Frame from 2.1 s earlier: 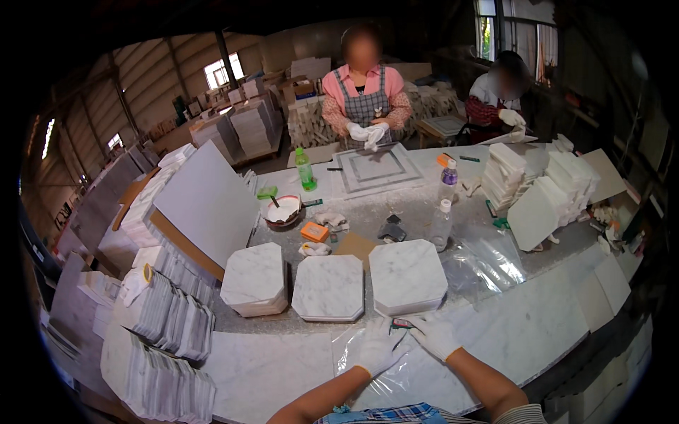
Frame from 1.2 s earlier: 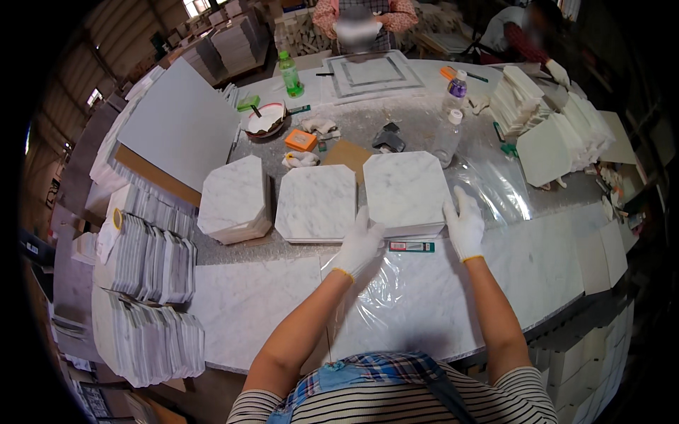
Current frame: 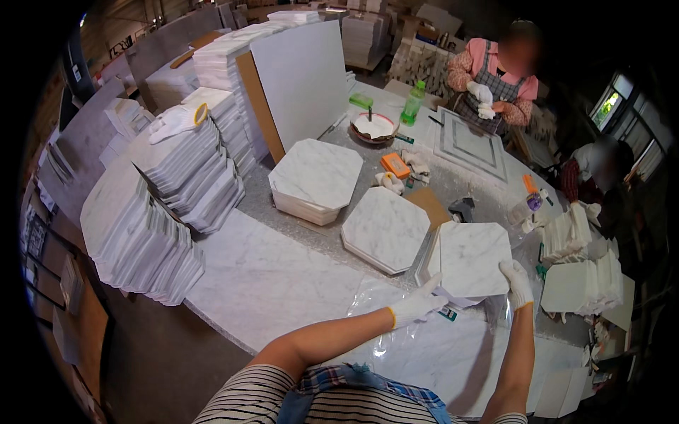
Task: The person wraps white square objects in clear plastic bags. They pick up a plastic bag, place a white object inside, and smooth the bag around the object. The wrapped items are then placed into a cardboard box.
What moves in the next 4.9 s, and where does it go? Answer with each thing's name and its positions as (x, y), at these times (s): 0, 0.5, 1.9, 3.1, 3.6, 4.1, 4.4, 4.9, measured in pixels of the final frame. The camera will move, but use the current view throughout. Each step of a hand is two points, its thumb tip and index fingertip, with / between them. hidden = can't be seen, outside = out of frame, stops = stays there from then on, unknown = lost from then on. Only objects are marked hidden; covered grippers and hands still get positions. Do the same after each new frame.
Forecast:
white octagonal marble tile: (474, 260) (418, 263) (363, 268) (355, 276) (367, 269) (395, 357) (386, 366) (401, 345)
white octagonal marble tile: (315, 173) (315, 173) (327, 163) (355, 273) (366, 267) (393, 355) (384, 363) hidden
left hand: (447, 299)/(440, 276) (426, 262)/(425, 249) (339, 283)/(353, 274) (337, 284)/(350, 282) (338, 284)/(341, 267) (363, 349)/(364, 338) (355, 370)/(359, 333) (370, 317)/(369, 311)
right hand: (502, 260)/(501, 264) (428, 285)/(439, 289) (360, 155)/(358, 155) (385, 245)/(391, 232) (392, 241)/(399, 233) (421, 367)/(431, 354) (410, 372)/(421, 359) (429, 360)/(435, 353)

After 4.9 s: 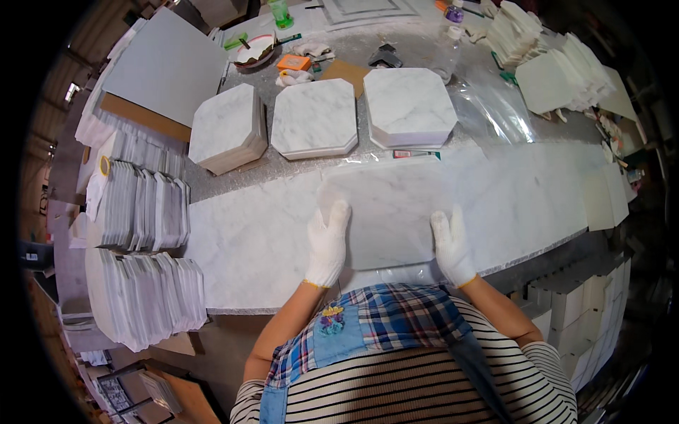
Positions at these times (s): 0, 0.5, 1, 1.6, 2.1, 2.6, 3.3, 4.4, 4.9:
white octagonal marble tile: (388, 215) (384, 276) stops
clear plastic bag: (384, 276) (384, 276) (384, 276) (384, 276) (365, 199) (360, 200) (372, 250) (377, 269) (381, 269)
left hand: (342, 206)/(343, 202) (350, 256)/(337, 274) (354, 256)/(335, 274) (360, 259)/(333, 283) (336, 190)/(316, 181) (331, 164)/(325, 165) (327, 252)/(330, 255) (358, 300)/(363, 290) (359, 310)/(365, 297)
right hand: (435, 215)/(440, 205) (420, 272)/(423, 267) (420, 262)/(431, 273) (418, 259)/(439, 277) (426, 226)/(438, 224) (382, 154)/(379, 149) (432, 246)/(415, 238) (421, 292)/(420, 288) (426, 295)/(421, 291)

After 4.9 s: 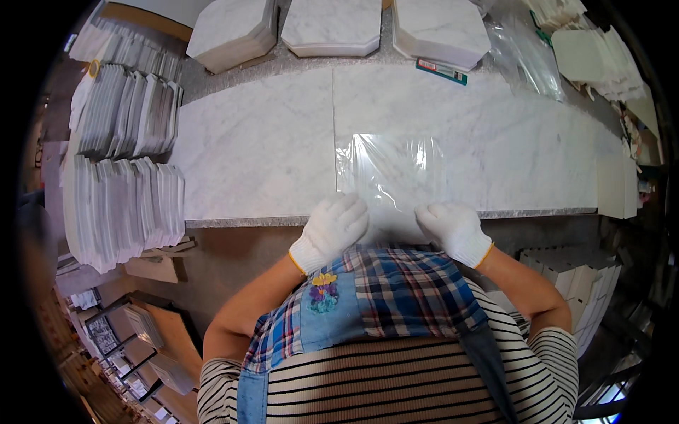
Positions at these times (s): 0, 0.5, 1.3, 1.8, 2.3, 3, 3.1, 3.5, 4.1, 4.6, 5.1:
clear plastic bag: (389, 180) (390, 178) (387, 144) (390, 139) (378, 144) (399, 150) (398, 151) (401, 153) (398, 149) (396, 148) (392, 146)
left hand: (356, 229)/(366, 213) (361, 238)/(371, 210) (375, 211)/(372, 198) (424, 174)/(431, 140) (405, 217)/(424, 177) (403, 209)/(423, 176) (398, 210)/(422, 176) (393, 210)/(418, 180) (396, 207)/(416, 192) (405, 211)/(422, 195) (402, 115)/(410, 133)
right hand: (433, 223)/(429, 218) (433, 232)/(431, 223) (421, 212)/(422, 191) (416, 212)/(421, 194) (404, 231)/(414, 208) (417, 239)/(407, 247) (416, 239)/(407, 248) (420, 238)/(409, 243) (421, 248)/(412, 252) (424, 240)/(415, 245) (436, 162)/(412, 156)

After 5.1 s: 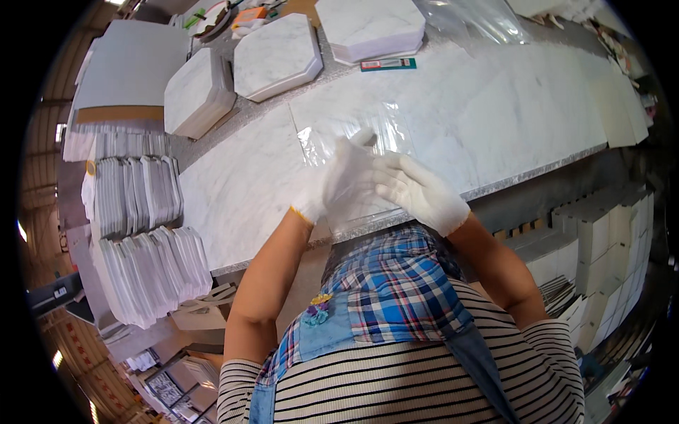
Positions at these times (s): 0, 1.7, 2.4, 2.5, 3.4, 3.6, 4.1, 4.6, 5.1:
white octagonal marble tile: (359, 164) (363, 164) (357, 219) (359, 217) (500, 193) (552, 202) (590, 203) (602, 176) hidden
clear plastic bag: (356, 159) (359, 164) (356, 217) (357, 217) (507, 197) (562, 205) (595, 204) (607, 176) hidden
left hand: (346, 130)/(375, 138) (335, 208)/(339, 210) (340, 244)/(353, 235) (336, 242)/(347, 229) (512, 169)/(509, 172) (580, 178)/(571, 178) (612, 179)/(598, 178) (630, 157)/(638, 135) (628, 143)/(630, 125)
right hand: (403, 159)/(380, 161) (350, 145)/(344, 119) (361, 197)/(376, 169) (363, 197)/(381, 169) (535, 205)/(518, 192) (572, 220)/(560, 208) (603, 235)/(597, 223) (618, 200)/(610, 189) (613, 154)/(602, 143)

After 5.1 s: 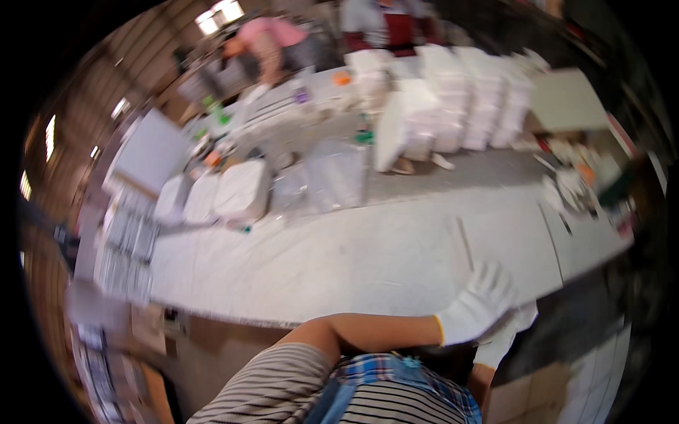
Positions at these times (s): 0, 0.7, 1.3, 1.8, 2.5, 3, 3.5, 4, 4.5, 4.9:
clear plastic bag: (289, 191) (289, 191) (289, 191) (289, 191) (289, 191) (292, 186) (266, 209) (265, 241) (265, 232) (256, 224)
left hand: (495, 307)/(507, 281) (499, 317)/(508, 280) (414, 277)/(412, 269) (300, 289)/(303, 285) (241, 293)/(246, 288) (257, 261)/(266, 254) (260, 210)/(279, 219) (243, 219)/(264, 235) (229, 225)/(239, 225) (252, 252)/(255, 225)
right hand: (515, 312)/(506, 299) (512, 291)/(507, 297) (454, 309)/(458, 307) (343, 316)/(352, 308) (292, 267)/(305, 256) (296, 191)/(308, 183) (272, 233)/(276, 237) (252, 283)/(258, 283) (254, 253)/(259, 252) (249, 235)/(252, 243)

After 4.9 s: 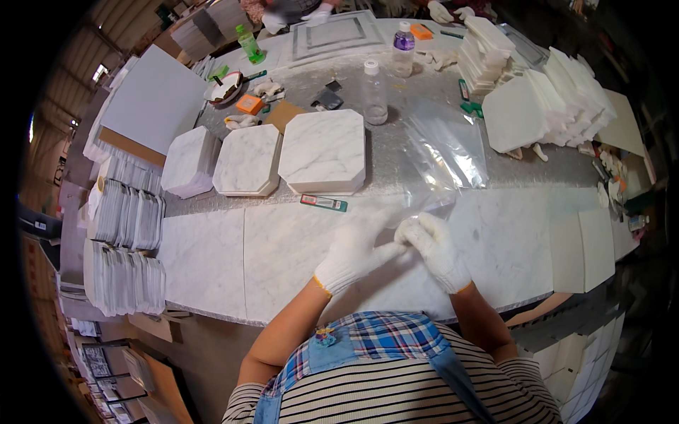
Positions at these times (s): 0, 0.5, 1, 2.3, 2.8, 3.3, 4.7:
clear plastic bag: (416, 210) (398, 203) (383, 193) (371, 195) (321, 198) (281, 201) (269, 196)
left hand: (399, 247)/(396, 208) (389, 218)/(385, 223) (380, 215)/(353, 226) (272, 183)/(278, 197) (109, 240)/(125, 259) (100, 247)/(114, 265) (96, 292)/(115, 307)
right hand: (405, 226)/(402, 236) (414, 203)/(412, 189) (389, 217)/(391, 198) (453, 153)/(448, 152) (494, 125)/(503, 118) (391, 194)/(391, 146) (430, 120)/(435, 118)

